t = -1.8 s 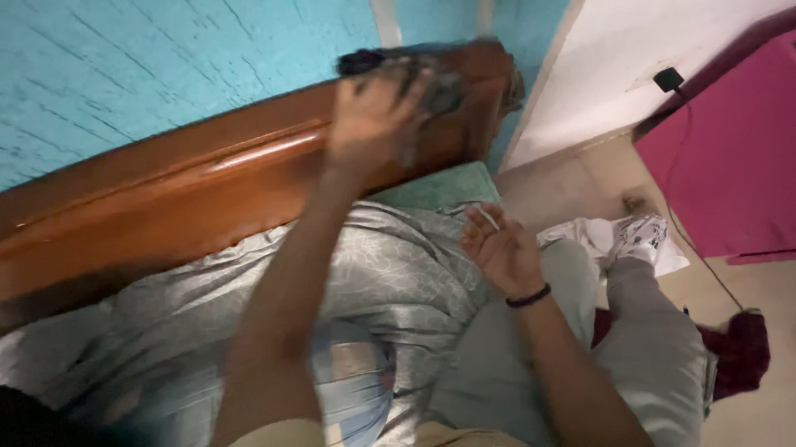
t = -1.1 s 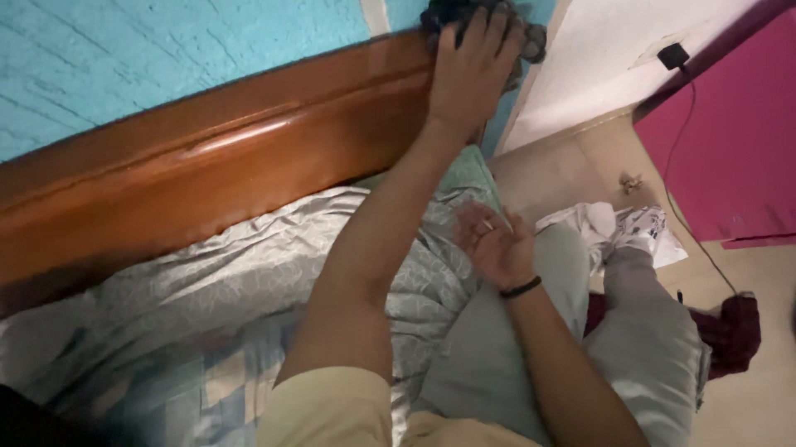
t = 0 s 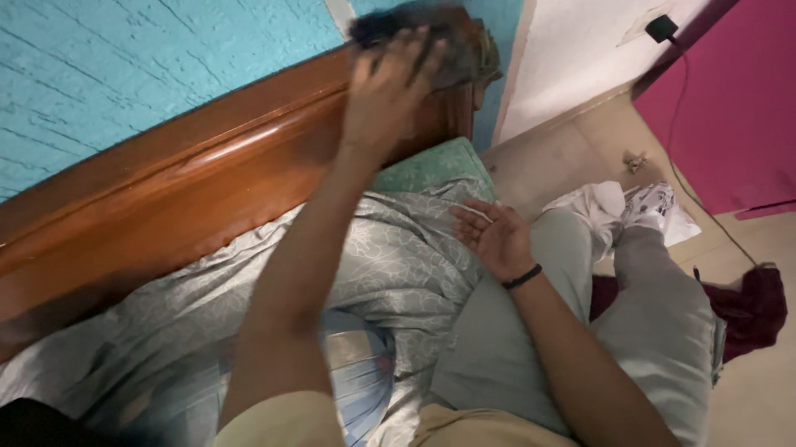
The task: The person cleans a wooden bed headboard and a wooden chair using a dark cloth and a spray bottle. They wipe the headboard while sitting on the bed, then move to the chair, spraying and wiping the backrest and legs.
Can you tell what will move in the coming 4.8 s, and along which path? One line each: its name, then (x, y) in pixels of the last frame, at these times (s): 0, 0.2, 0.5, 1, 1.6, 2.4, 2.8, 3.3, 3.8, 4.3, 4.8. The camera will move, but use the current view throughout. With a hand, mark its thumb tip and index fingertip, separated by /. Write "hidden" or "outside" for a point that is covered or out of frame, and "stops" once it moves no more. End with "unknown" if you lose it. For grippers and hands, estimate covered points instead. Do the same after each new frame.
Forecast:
dark camouflage cloth: (417, 43) (315, 76) (320, 77) (491, 27) (339, 69) (306, 125) (341, 130) (323, 163) (430, 118) (361, 168) (423, 104)
left hand: (413, 85)/(437, 38) (315, 130)/(325, 78) (340, 84)/(318, 45) (485, 49)/outside (348, 76)/(338, 52) (321, 159)/(325, 136) (357, 154)/(364, 143) (329, 190)/(335, 184) (443, 148)/(451, 139) (362, 197)/(367, 191) (431, 139)/(438, 126)

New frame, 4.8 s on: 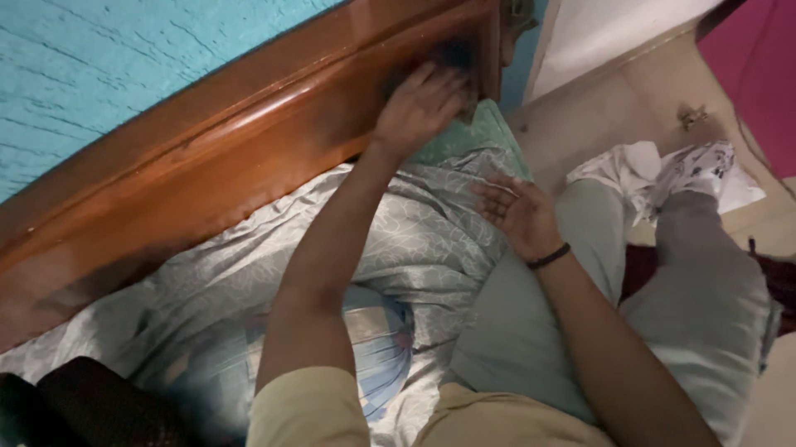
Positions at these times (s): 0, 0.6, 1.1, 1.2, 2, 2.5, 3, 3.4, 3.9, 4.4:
dark camouflage cloth: (442, 68) (445, 70) (441, 68) (432, 77) (450, 86) outside (499, 64) (477, 77) (303, 155) (356, 98)
left hand: (450, 108)/(458, 93) (458, 101)/(468, 87) (442, 110)/(447, 100) (444, 108)/(452, 98) (466, 112)/(474, 96) (499, 61)/(498, 49) (507, 100)/(509, 90) (478, 117)/(480, 115) (315, 183)/(317, 182) (383, 132)/(385, 124)

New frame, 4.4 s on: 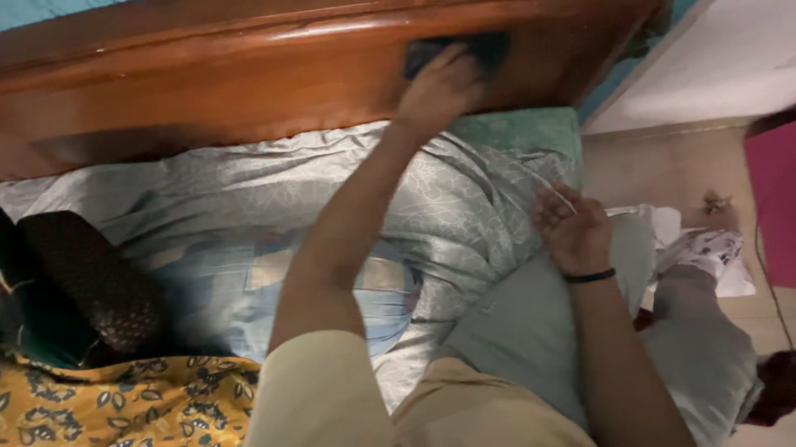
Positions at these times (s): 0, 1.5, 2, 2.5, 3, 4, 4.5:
dark camouflage cloth: (458, 56) (333, 133) (320, 122) (320, 110) (297, 99) (343, 92) (290, 102)
left hand: (469, 98)/(474, 92) (312, 145)/(307, 151) (298, 142)/(294, 129) (292, 132)/(293, 115) (274, 134)/(274, 122) (239, 134)/(252, 128) (238, 135)/(256, 132)
right hand: (588, 194)/(558, 187) (341, 170)/(353, 125) (344, 141)/(348, 131) (328, 143)/(323, 130) (286, 121)/(277, 106) (334, 108)/(325, 100) (281, 116)/(273, 105)

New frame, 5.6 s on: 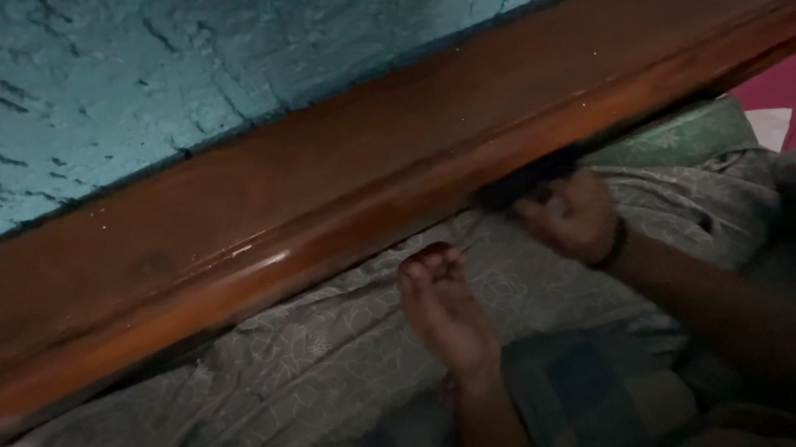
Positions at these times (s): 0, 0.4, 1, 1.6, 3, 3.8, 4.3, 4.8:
dark camouflage cloth: (527, 181) (518, 181) (553, 160) (537, 179) (499, 187) (462, 213) (473, 207) (494, 193)
left hand: (409, 267)/(439, 258) (467, 247)/(482, 242) (465, 251)/(479, 243) (455, 253)/(474, 246) (419, 267)/(432, 260) stops
right hand: (515, 203)/(519, 198) (494, 213)/(506, 200) (531, 199)/(542, 185) (532, 209)/(530, 189) (473, 222)/(471, 203) (458, 244)/(445, 236) (464, 242)/(451, 236) (464, 231)/(468, 212)

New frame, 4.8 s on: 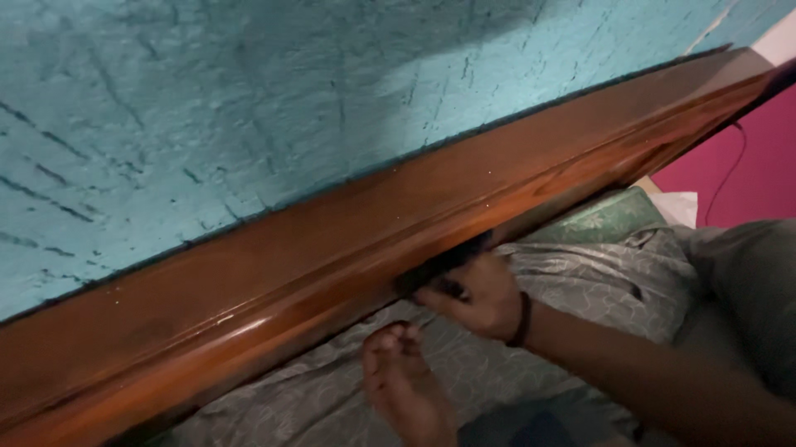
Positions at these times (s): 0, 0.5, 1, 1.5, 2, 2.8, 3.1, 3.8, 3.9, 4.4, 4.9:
dark camouflage cloth: (443, 266) (434, 271) (412, 284) (462, 263) (496, 236) (520, 224) (642, 167) (535, 161) (529, 165) (482, 176) (402, 216)
left hand: (385, 337)/(395, 332) (384, 335)/(394, 334) (381, 337)/(394, 333) (373, 337)/(387, 337) (381, 330)/(396, 329) (392, 327)/(404, 330) (394, 329)/(407, 331) (410, 338)/(403, 310) (411, 344)/(402, 301) (387, 358)/(395, 303) (391, 355)/(400, 306)
right hand: (420, 300)/(423, 284) (417, 299)/(416, 288) (402, 315)/(396, 303) (473, 293)/(456, 286) (479, 262)/(474, 248) (517, 246)/(512, 230) (630, 200)/(649, 182) (543, 225)/(551, 182) (536, 229)/(543, 189) (514, 237)/(505, 197) (440, 283)/(415, 259)

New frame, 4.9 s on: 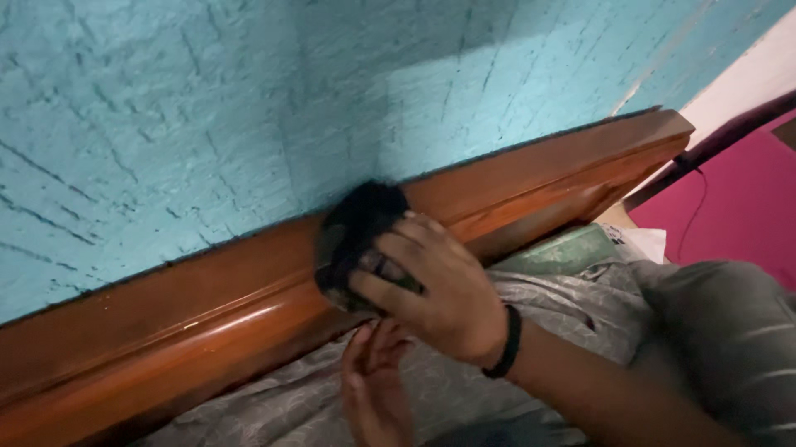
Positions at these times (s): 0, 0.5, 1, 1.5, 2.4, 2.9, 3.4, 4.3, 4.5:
dark camouflage cloth: (361, 242) (529, 176) (541, 163) (587, 146) outside outside outside outside outside
left hand: (352, 367)/(367, 324) (410, 349)/(414, 317) (449, 301)/(444, 295) (544, 318)/(532, 308) outside outside outside outside outside
right hand: (392, 301)/(368, 279) (550, 224)/(537, 188) (554, 195)/(536, 169) (599, 178)/(588, 149) outside outside outside outside unknown

